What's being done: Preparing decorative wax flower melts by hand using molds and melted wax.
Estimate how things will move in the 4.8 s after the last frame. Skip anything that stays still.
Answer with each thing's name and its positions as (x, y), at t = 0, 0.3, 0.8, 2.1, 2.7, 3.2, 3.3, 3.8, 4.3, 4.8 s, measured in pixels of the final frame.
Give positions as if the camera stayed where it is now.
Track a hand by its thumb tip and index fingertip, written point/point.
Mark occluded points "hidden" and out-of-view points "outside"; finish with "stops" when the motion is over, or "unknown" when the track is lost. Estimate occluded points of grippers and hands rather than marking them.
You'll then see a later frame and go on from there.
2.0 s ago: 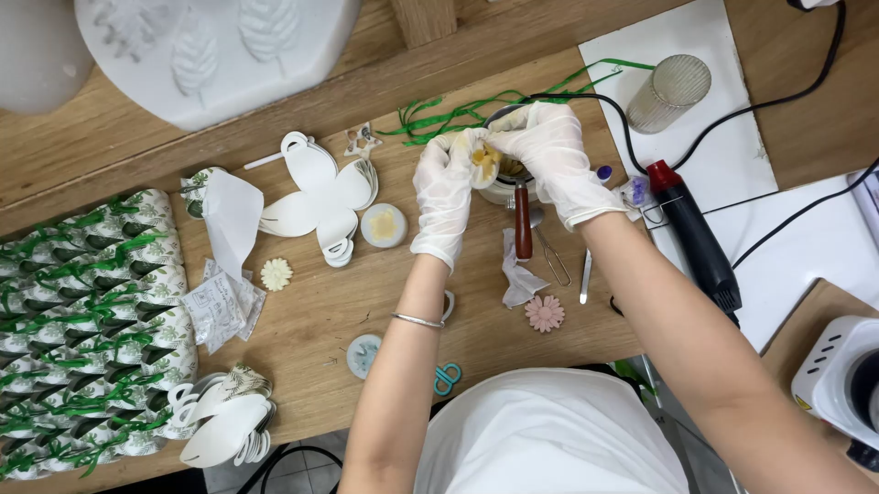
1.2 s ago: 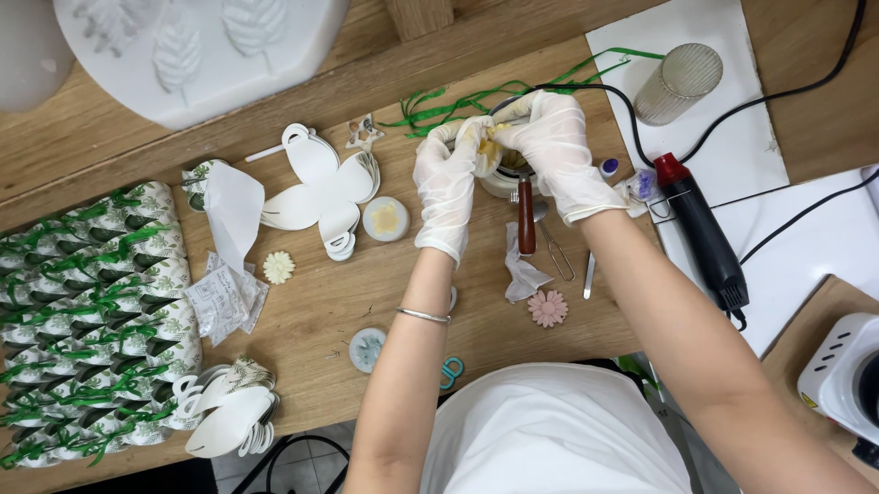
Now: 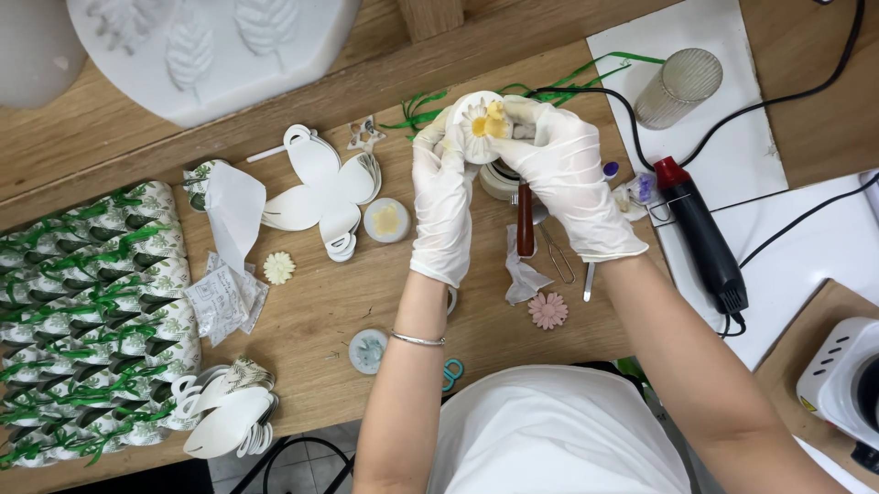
white silicone daisy mold: (481, 126) (481, 122) (487, 128) (492, 138) (497, 144) (497, 145) (497, 144) (498, 139) (498, 132) (481, 140)
yellow wax petal fragment: (496, 119) (498, 118) (507, 122) (511, 131) (516, 136) (518, 138) (518, 138) (525, 132) (535, 109) hidden
small round yellow wax piece: (479, 126) (483, 122) (489, 129) (496, 139) (503, 144) (501, 145) (502, 145) (501, 138) (496, 132) (480, 141)
left hand: (454, 131)/(452, 113) (500, 142)/(460, 100) (495, 154)/(464, 106) (500, 165)/(475, 120) (502, 172)/(482, 126) (505, 169)/(484, 131) (508, 168)/(487, 129) (508, 162)/(483, 124) (504, 155)/(482, 115) (486, 165)/(463, 125)
right hand: (489, 143)/(500, 104) (501, 138)/(506, 103) (505, 153)/(510, 119) (507, 158)/(513, 122) (510, 167)/(518, 146) (510, 160)/(529, 146) (508, 157)/(524, 141) (514, 146)/(530, 103) (530, 122)/(532, 104) (543, 135)/(544, 106)

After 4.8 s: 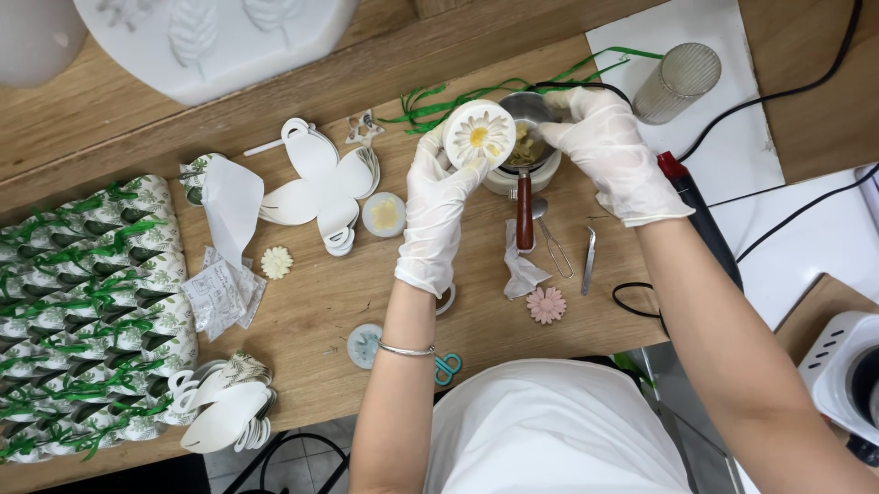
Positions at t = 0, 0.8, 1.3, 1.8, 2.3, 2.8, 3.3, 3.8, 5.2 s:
white silicone daisy mold: (479, 134) (478, 151) (493, 155) (509, 184) (509, 186) (472, 188) (489, 186) (503, 184) (529, 178)
metal tweezers: (588, 261) (588, 261) (588, 261) (588, 261) (588, 261) (588, 261) (606, 230) (626, 198) (549, 184)
small round yellow wax piece: (478, 136) (478, 155) (489, 156) (502, 186) (502, 190) (472, 191) (489, 188) (503, 186) hidden
left hand: (484, 160)/(461, 120) (488, 164)/(467, 146) (452, 146)/(475, 141) (498, 139)/(500, 162) (481, 126)/(508, 153) (446, 171)/(451, 168) (452, 178)/(466, 169) (466, 176)/(483, 168) (500, 156)/(507, 175)
right hand: (541, 130)/(542, 102) (502, 159)/(493, 158) (525, 149)/(524, 139) (522, 153)/(523, 132) (529, 151)/(530, 136) (631, 177)/(632, 186) (583, 256)/(607, 251) (646, 221)/(642, 171) (535, 180)/(532, 159)

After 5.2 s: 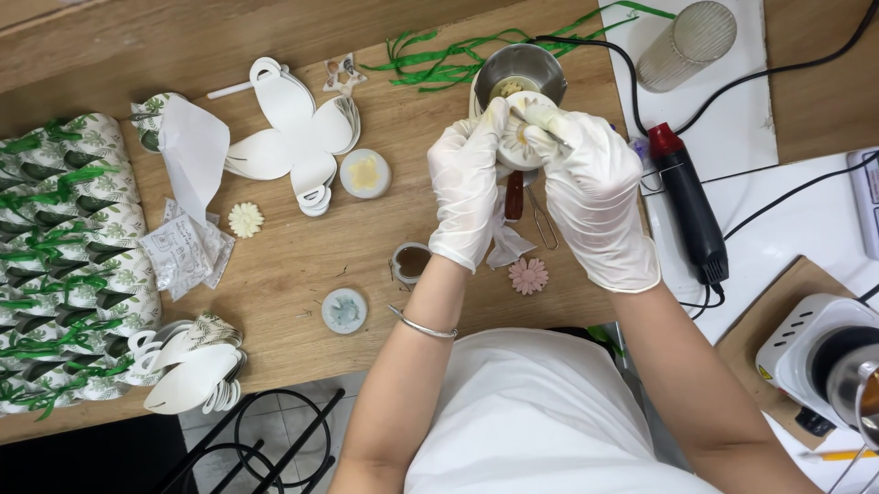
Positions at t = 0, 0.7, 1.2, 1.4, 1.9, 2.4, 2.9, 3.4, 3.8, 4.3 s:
white silicone daisy mold: (525, 130) (537, 110) (516, 94) (514, 86) (530, 91) (527, 88) (528, 85) (530, 87) (529, 87) (520, 79)
metal tweezers: (548, 134) (597, 85) (591, 69) (585, 61) (599, 42) (604, 54) (562, 83) (564, 79) (578, 71) (599, 64)
small round yellow wax piece: hidden (533, 114) (513, 98) (509, 87) (528, 95) (524, 91) (525, 88) (527, 92) (527, 91) (516, 84)
left hand: (495, 104)/(501, 126) (508, 81)/(514, 88) (487, 64)/(491, 87) (492, 53)/(487, 81) (505, 53)/(507, 86) (498, 50)/(505, 78) (499, 59)/(506, 81) (504, 67)/(506, 67) (499, 60)/(504, 69) (490, 52)/(496, 67)
right hand: (532, 132)/(530, 106) (590, 82)/(585, 74) (571, 78)/(565, 61) (580, 71)/(574, 52) (597, 43)/(590, 31) (601, 50)/(596, 40) (550, 88)/(554, 70) (556, 82)/(560, 69) (567, 68)/(564, 58) (605, 58)/(609, 50)

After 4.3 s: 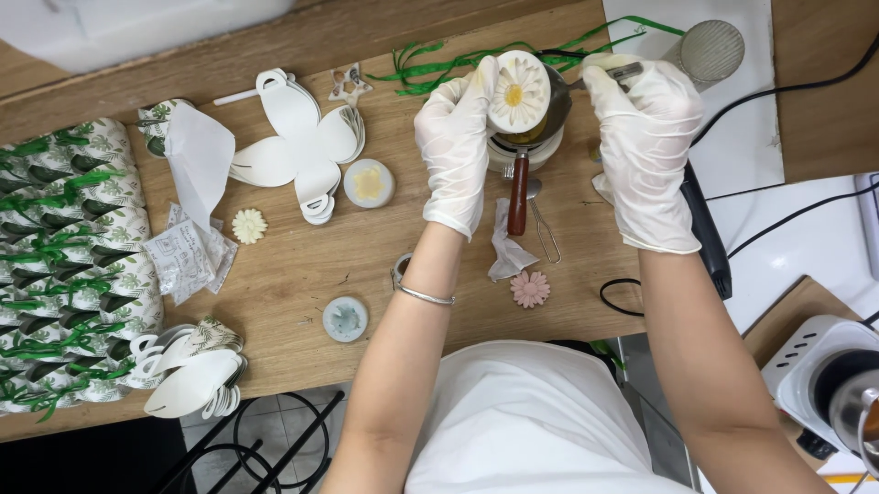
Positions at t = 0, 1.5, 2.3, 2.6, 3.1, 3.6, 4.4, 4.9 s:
white silicone daisy mold: (516, 92) (516, 94) (491, 96) (500, 98) (509, 111) (515, 92) (490, 81) (499, 87)
metal tweezers: (593, 80) (578, 82) (589, 96) (584, 96) (553, 108) (576, 89) (595, 112) (596, 98)
small round yellow wax piece: (512, 96) (513, 99) (487, 100) (495, 103) (504, 115) (515, 96) hidden hidden
left hand: (486, 66)/(493, 80) (509, 67)/(499, 58) (477, 67)/(470, 70) (485, 68)/(474, 78) (507, 73)/(491, 96) (499, 71)/(491, 67) (481, 72)/(470, 60) (479, 73)/(473, 68)
right hand: (599, 73)/(603, 66) (565, 93)/(563, 77) (585, 96)/(585, 90) (585, 97)/(584, 78) (532, 120)/(539, 95) (568, 90)/(567, 79) (600, 93)/(603, 111) (609, 101)/(607, 88)

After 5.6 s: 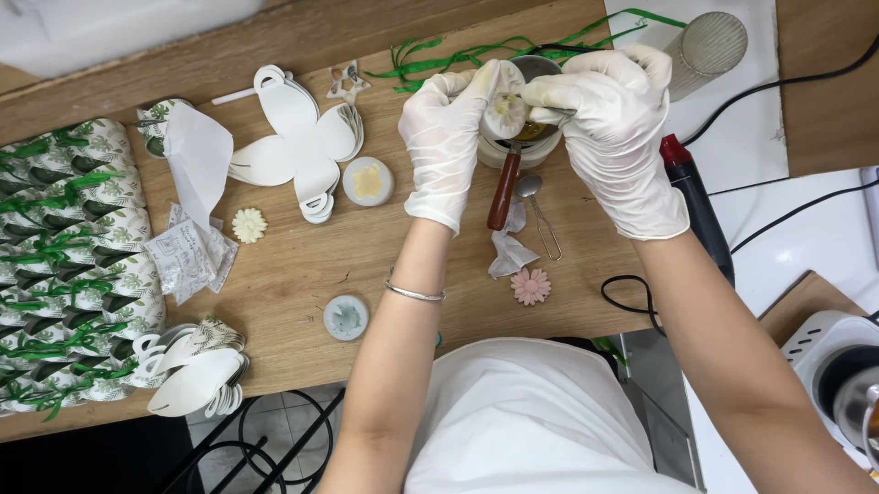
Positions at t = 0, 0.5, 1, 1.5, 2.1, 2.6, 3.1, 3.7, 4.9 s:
white silicone daisy mold: (503, 99) (503, 94) (500, 82) (488, 74) (485, 93) (483, 93) (496, 98) (463, 147) (527, 151)
metal tweezers: (549, 110) (555, 93) (558, 88) (584, 83) (573, 149) (585, 132) (643, 122) (593, 123) (597, 103)
left hand: (493, 67)/(477, 78) (488, 72)/(476, 68) (482, 75)/(473, 61) (472, 72)/(458, 56) (472, 84)/(461, 76) (472, 84)/(461, 77) (454, 86)/(462, 93) (415, 137)/(443, 127) (498, 117)/(517, 125)
right hand: (536, 103)/(533, 91) (538, 100)/(543, 95) (549, 83)/(554, 85) (589, 76)/(585, 90) (580, 168)/(558, 153) (596, 173)/(577, 157) (645, 129)/(645, 104) (620, 134)/(609, 128) (594, 96)/(602, 80)

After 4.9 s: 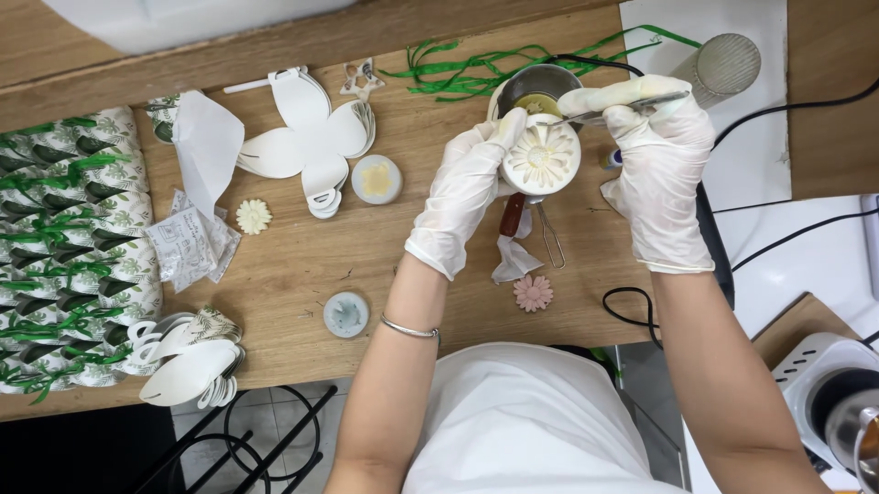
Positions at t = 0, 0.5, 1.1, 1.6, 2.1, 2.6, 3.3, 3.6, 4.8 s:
white silicone daisy mold: (541, 154) (548, 139) (535, 114) (542, 113) (549, 114) (535, 110) stops
metal tweezers: (615, 108) (623, 92) (631, 86) (611, 89) (611, 91) (599, 102) (592, 100) stops
left hand: (515, 118)/(532, 127) (524, 102)/(536, 111) (515, 78)/(526, 87) (529, 76)/(536, 80) (528, 74)/(539, 84) (519, 82)/(523, 81) (506, 80)/(519, 95) (512, 78)/(520, 85) (528, 75)/(525, 71)
right hand: (612, 102)/(622, 86) (616, 84)/(613, 79) (622, 78)/(624, 73) (605, 81)/(606, 75) (600, 85)/(598, 75) (590, 94)/(580, 93) (585, 91)/(583, 85) (583, 91)/(576, 82) (577, 91)/(573, 87)

